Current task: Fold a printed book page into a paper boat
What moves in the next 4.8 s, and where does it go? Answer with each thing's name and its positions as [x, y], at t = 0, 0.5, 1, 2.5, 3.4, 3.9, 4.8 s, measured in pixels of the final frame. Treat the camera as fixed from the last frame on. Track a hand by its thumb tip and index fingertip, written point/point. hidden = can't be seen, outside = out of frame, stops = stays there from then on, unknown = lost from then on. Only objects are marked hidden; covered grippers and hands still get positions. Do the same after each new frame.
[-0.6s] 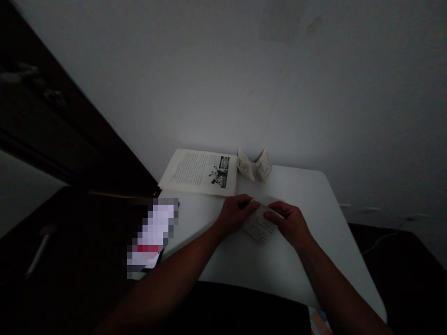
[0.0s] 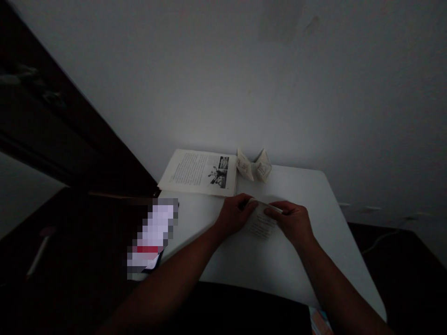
folded printed book page: [260, 221] [259, 219] [259, 219] [260, 222] [260, 221] [259, 220] [257, 212]
left hand: [256, 204]/[255, 206] [257, 205]/[256, 207] [257, 205]/[256, 207] [256, 209]/[251, 215] [254, 208]/[250, 214] [253, 206]/[248, 212] [250, 200]/[245, 206]
right hand: [265, 211]/[267, 205] [267, 211]/[267, 210] [270, 211]/[270, 210] [270, 209]/[272, 211] [270, 212]/[274, 215] [269, 213]/[273, 216] [272, 214]/[274, 206]

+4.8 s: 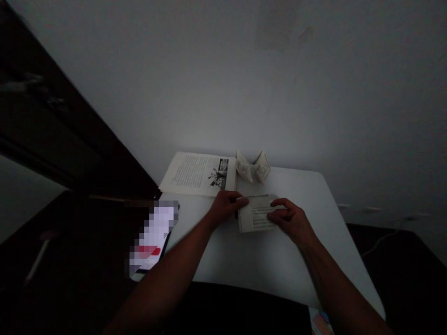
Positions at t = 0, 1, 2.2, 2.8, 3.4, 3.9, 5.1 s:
folded printed book page: [257, 213] [259, 236] [269, 212] [257, 218] [254, 221] stops
left hand: [249, 201]/[245, 208] [258, 225]/[257, 226] [263, 218]/[256, 225] [252, 222]/[248, 225] [245, 224]/[241, 224] [245, 224]/[241, 224] [245, 222]/[231, 221]
right hand: [271, 215]/[274, 208] [259, 232]/[259, 228] [267, 212]/[269, 206] [268, 214]/[271, 211] [252, 217]/[268, 211] [254, 219]/[268, 209] [270, 219]/[281, 217]

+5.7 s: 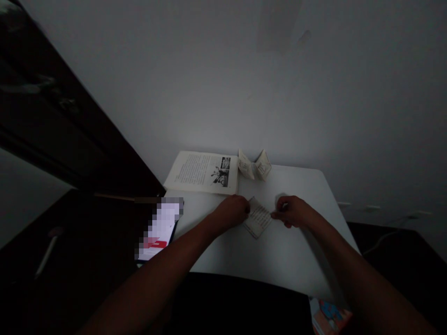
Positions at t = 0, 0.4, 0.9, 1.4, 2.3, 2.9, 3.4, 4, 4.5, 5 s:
left hand: [246, 215]/[247, 215] [246, 215]/[250, 213] [246, 217]/[251, 213] [243, 218]/[254, 214] [243, 218]/[252, 213] [243, 219]/[255, 216] [243, 219]/[256, 214] [243, 218]/[255, 210] stops
right hand: [272, 216]/[280, 214] [275, 217]/[268, 214] [255, 201]/[250, 198] [254, 205]/[258, 210] [251, 208]/[265, 213] [260, 215]/[267, 214] [254, 201]/[264, 205] [262, 214]/[271, 216] [270, 224]/[278, 225] [271, 222]/[281, 225]

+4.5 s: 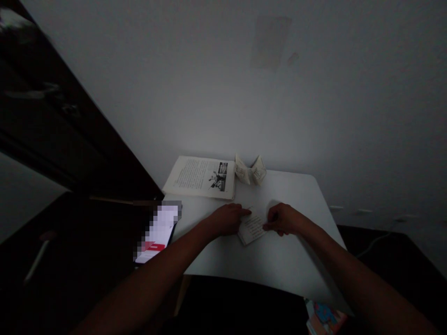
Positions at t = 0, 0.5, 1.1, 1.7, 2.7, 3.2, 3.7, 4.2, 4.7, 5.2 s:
folded printed book page: [251, 226] [251, 226] [252, 222] [251, 223] [252, 222] stops
right hand: [264, 227]/[272, 228] [265, 225]/[275, 228] [266, 223]/[275, 227] [265, 225]/[276, 229] [272, 220]/[281, 224] [307, 198]/[324, 202] [305, 193]/[320, 196] [254, 204]/[254, 206] stops

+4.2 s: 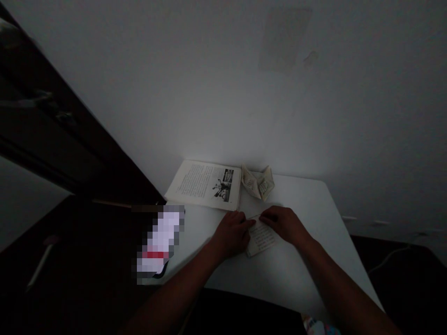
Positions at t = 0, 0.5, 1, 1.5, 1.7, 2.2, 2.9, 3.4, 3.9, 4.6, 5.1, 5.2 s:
folded printed book page: [260, 236] [259, 235] [260, 236] [260, 235] [260, 235] [260, 235] [260, 234] [256, 237] [252, 238] stops
left hand: [247, 233]/[256, 223] [248, 233]/[255, 223] [248, 232]/[256, 222] [249, 232]/[257, 222] [250, 232]/[256, 222] [257, 238]/[256, 222] [257, 237]/[256, 222] [244, 230]/[248, 228] [246, 242]/[246, 233] [250, 256]/[246, 230] [249, 246]/[249, 230] [250, 250]/[249, 230]
right hand: [261, 218]/[261, 220] [263, 220]/[262, 221] [263, 218]/[262, 219] [263, 220]/[260, 219] [264, 220]/[260, 218] [266, 226]/[260, 218] [276, 241]/[267, 225] [251, 224]/[251, 226] [247, 232]/[249, 223] [251, 251]/[249, 225] [256, 253]/[250, 231] [258, 253]/[251, 233]

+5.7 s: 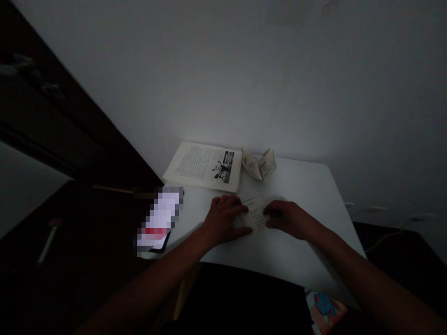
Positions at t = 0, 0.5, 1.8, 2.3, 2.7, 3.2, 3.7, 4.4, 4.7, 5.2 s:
left hand: [250, 233]/[248, 212] [249, 233]/[248, 212] [243, 216]/[245, 202] [246, 225]/[249, 212] [248, 230]/[256, 223] [246, 231]/[258, 219] [251, 230]/[261, 212] [256, 230]/[266, 203] [255, 231]/[262, 206] [250, 235]/[254, 221]
right hand: [268, 223]/[265, 216] [276, 215]/[272, 209] [272, 210]/[270, 206] [269, 208]/[267, 199] [262, 232]/[255, 226] [261, 225]/[256, 216] [257, 221]/[257, 214] [269, 200]/[262, 189] [273, 202]/[265, 192] [274, 232]/[266, 219]

